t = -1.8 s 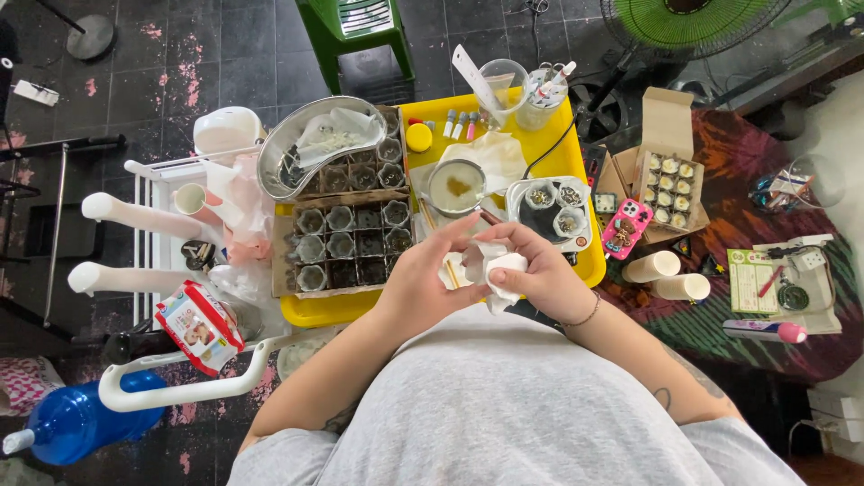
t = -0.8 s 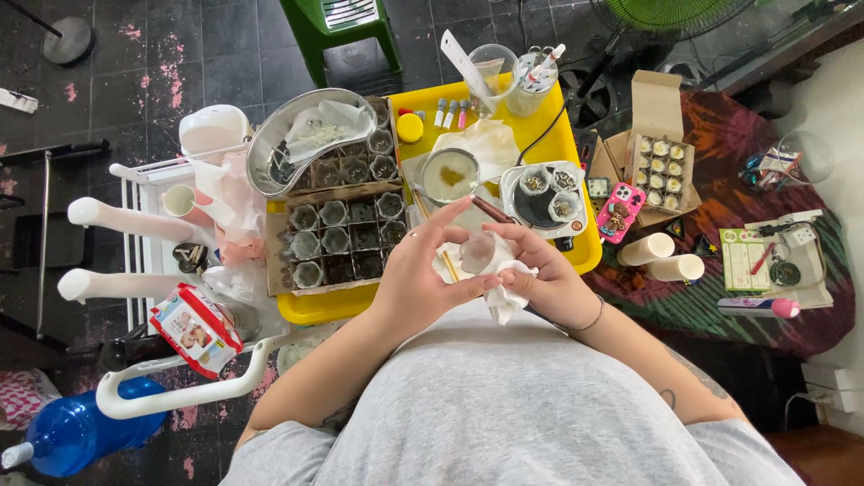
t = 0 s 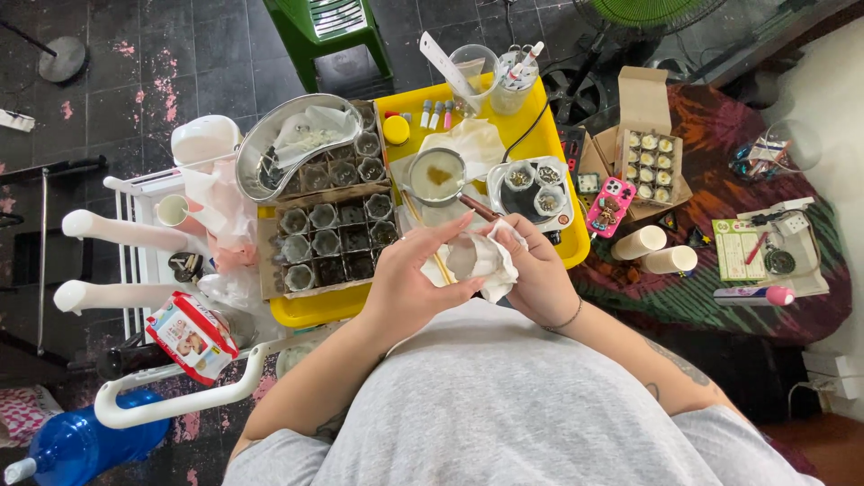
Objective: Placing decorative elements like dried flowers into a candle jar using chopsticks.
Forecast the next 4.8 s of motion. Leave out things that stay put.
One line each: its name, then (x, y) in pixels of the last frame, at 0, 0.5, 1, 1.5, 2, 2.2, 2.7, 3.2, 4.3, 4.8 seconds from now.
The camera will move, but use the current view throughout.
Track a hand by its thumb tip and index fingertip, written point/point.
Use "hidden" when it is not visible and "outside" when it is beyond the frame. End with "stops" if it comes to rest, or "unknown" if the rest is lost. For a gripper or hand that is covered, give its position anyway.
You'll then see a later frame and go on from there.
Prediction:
small faceted glass candle jar: (467, 257) (462, 262) (443, 256) (451, 247) (461, 252) (467, 243) (464, 239) (453, 246) (475, 260) (465, 260)
crumpled white tissue: (501, 266) (495, 270) (524, 252) (500, 257) (499, 245) (499, 246) (497, 242) (523, 218) (495, 231) (491, 254)
left hand: (477, 286)/(471, 216) (474, 284)/(473, 229) (429, 272)/(445, 227) (443, 269)/(439, 220) (451, 277)/(455, 231) (465, 275)/(460, 225) (468, 269)/(450, 226) (440, 257)/(447, 216) (464, 282)/(468, 236) (457, 279)/(459, 233)
right hand: (507, 229)/(491, 235) (506, 247)/(478, 233) (526, 248)/(541, 237) (508, 250)/(479, 208) (491, 260)/(496, 226) (495, 237)/(497, 227) (493, 250)/(502, 242) (535, 228)/(547, 224) (506, 213)/(501, 218) (495, 254)/(488, 244)

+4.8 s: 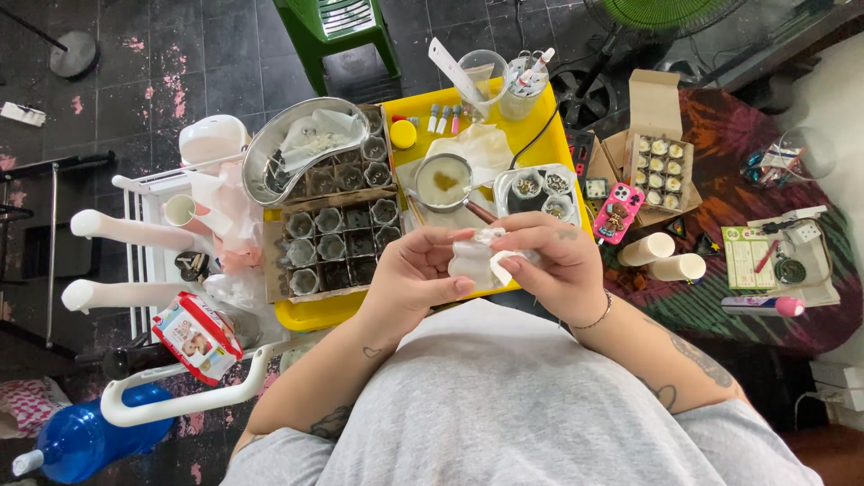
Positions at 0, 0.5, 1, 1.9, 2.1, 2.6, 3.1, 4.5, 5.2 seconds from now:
small faceted glass candle jar: (475, 263) (476, 263) (482, 261) (478, 240) (478, 235) (487, 251) (460, 254) (496, 255) (450, 247)
crumpled white tissue: (502, 258) (511, 239) (504, 247) (525, 210) (516, 218) (522, 246) (549, 235) (497, 229) (544, 225)
left hand: (466, 283)/(469, 236) (469, 291)/(468, 240) (480, 297)/(473, 246) (474, 269)/(461, 225) (477, 268)/(466, 225) (476, 277)/(476, 232) (430, 257)/(462, 224) (490, 280)/(487, 254) (426, 265)/(441, 219)
right hand: (506, 259)/(499, 248) (527, 230)/(507, 220) (510, 234)/(498, 232) (539, 198)/(522, 189) (521, 219)/(482, 196) (519, 223)/(493, 222) (550, 239)/(563, 229) (502, 219)/(492, 214) (560, 208)/(548, 189)

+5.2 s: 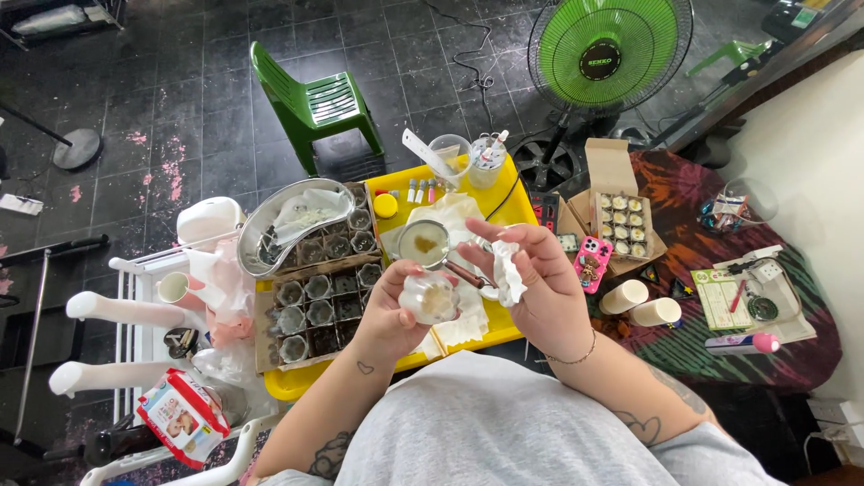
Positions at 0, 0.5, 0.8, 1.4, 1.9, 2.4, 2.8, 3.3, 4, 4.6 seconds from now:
small faceted glass candle jar: (428, 298) (446, 290) (460, 281) (463, 272) (530, 254) (546, 276) (541, 281) (530, 279) (524, 288) (526, 289)
crumpled white tissue: (508, 273) (489, 286) (479, 293) (490, 276) (560, 262) (576, 287) (573, 290) (562, 291) (551, 309) (555, 310)
left hand: (405, 316)/(418, 273) (433, 307)/(425, 265) (462, 309)/(449, 267) (468, 308)/(461, 273) (418, 294)/(391, 257) (419, 309)/(398, 262) (419, 299)/(393, 261) (404, 286)/(424, 277) (423, 282)/(425, 263) (414, 290)/(417, 280)
right hand: (520, 256)/(507, 241) (458, 299)/(453, 249) (475, 296)/(459, 255) (497, 257)/(468, 249) (553, 250)/(520, 246) (571, 271)/(539, 264) (568, 273)/(534, 269) (556, 278)/(520, 267) (553, 290)/(524, 265) (556, 287)/(526, 267)

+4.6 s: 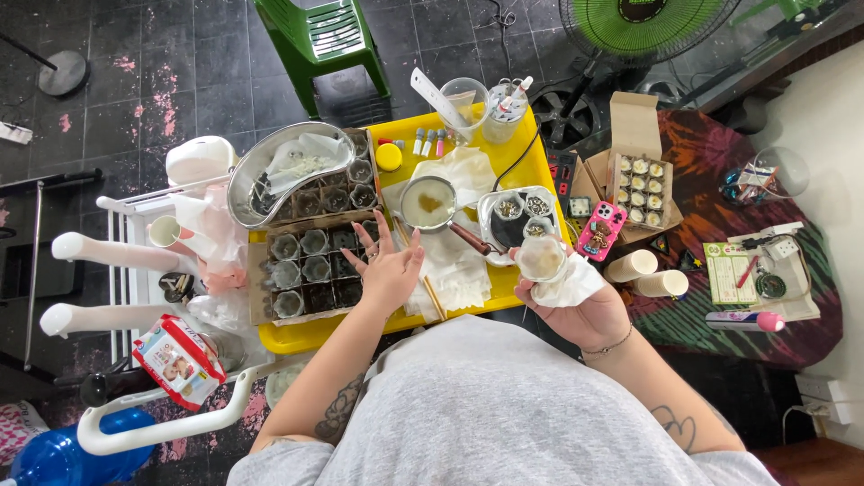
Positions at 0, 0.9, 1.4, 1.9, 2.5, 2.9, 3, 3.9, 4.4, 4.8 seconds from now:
small faceted glass candle jar: (541, 259) (544, 259) (541, 259) (543, 262) (543, 264) (541, 263) (540, 262) (509, 278) (512, 282) (505, 252)
crumpled white tissue: (571, 283) (573, 285) (570, 286) (571, 289) (571, 290) (569, 289) (569, 286) (534, 286) (537, 293) (577, 313)
left hand: (420, 252)/(423, 241) (424, 251)/(434, 236) (419, 262)/(421, 222) (414, 258)/(391, 205) (432, 264)/(423, 219) (436, 265)/(413, 219) (430, 259)/(394, 212) (488, 295)/(474, 217) (521, 308)/(499, 207) (511, 273)/(516, 203)
right hand: (574, 259)/(544, 236) (578, 258)/(542, 237) (576, 258)/(544, 238) (576, 264)/(547, 241) (576, 269)/(548, 243) (575, 267)/(548, 242) (576, 267)/(547, 240) (535, 275)/(518, 256) (544, 278)/(523, 267) (587, 293)/(569, 288)

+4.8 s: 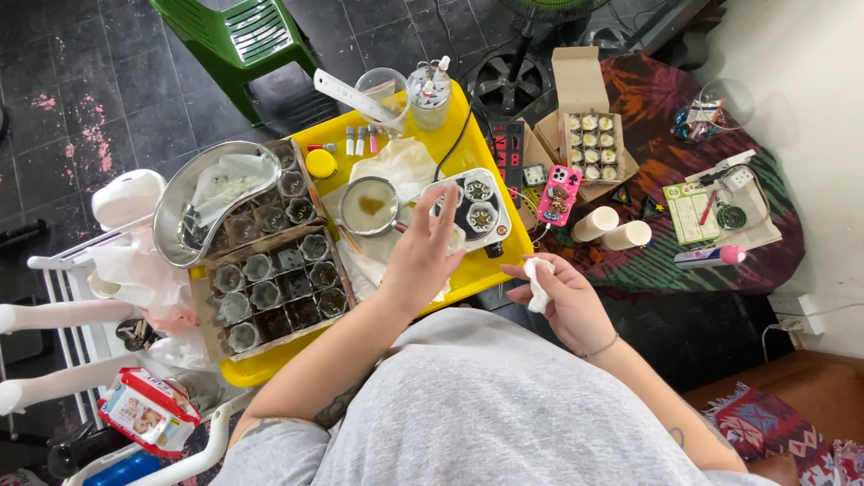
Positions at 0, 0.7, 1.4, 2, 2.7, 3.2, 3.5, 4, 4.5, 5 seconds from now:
small faceted glass candle jar: (451, 238) (448, 233) (446, 229) (447, 220) (445, 219) (448, 227) stops
crumpled white tissue: (537, 283) (542, 289) (520, 267) (500, 212) (500, 215) (523, 198) (429, 264) (455, 231) (424, 274) (457, 248)
left hand: (463, 256)/(448, 187) (461, 250)/(457, 186) (450, 250)/(421, 170) (449, 244)/(428, 160) (454, 249)/(433, 161) (436, 217)/(409, 173) (342, 212)/(421, 189) (309, 260)/(380, 202) (347, 240)/(447, 264) (413, 301)/(434, 262)
right hand: (543, 262)/(526, 260) (543, 269)/(528, 266) (510, 262)/(510, 237) (483, 242)/(486, 166) (483, 245)/(486, 174) (522, 208)/(533, 173) (438, 248)/(417, 220) (460, 219)/(449, 224) (430, 280)/(433, 259) (471, 225)/(445, 236)

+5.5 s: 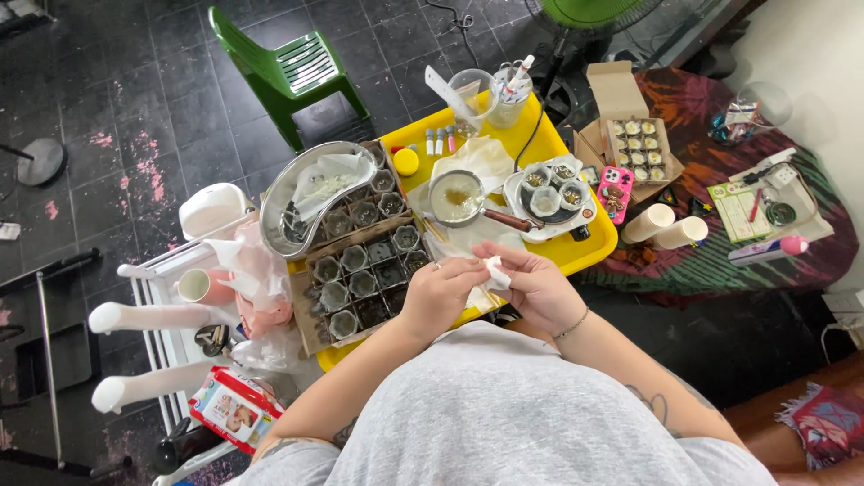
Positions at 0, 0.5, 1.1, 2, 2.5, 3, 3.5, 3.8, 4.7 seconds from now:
crumpled white tissue: (495, 274) (543, 261) stops
pair of wooden chopsticks: (437, 234) (437, 234) (437, 234) (433, 270) (454, 249) (564, 162) (583, 154) (575, 152) (557, 139)
left hand: (470, 281)/(486, 271) (471, 272)/(473, 258) (443, 272)/(439, 260) (424, 303)/(417, 291) (428, 284)/(423, 274) (452, 302)/(441, 296) (486, 241)/(479, 228) (520, 206)/(510, 183) (515, 206)/(510, 186)
right hand: (498, 270)/(483, 245) (544, 270)/(537, 267) (512, 306)/(495, 300) (463, 308)/(454, 308) (478, 257)/(469, 256) (598, 146)/(606, 133) (576, 152)/(580, 139) (557, 160)/(558, 156) (544, 141)/(546, 138)

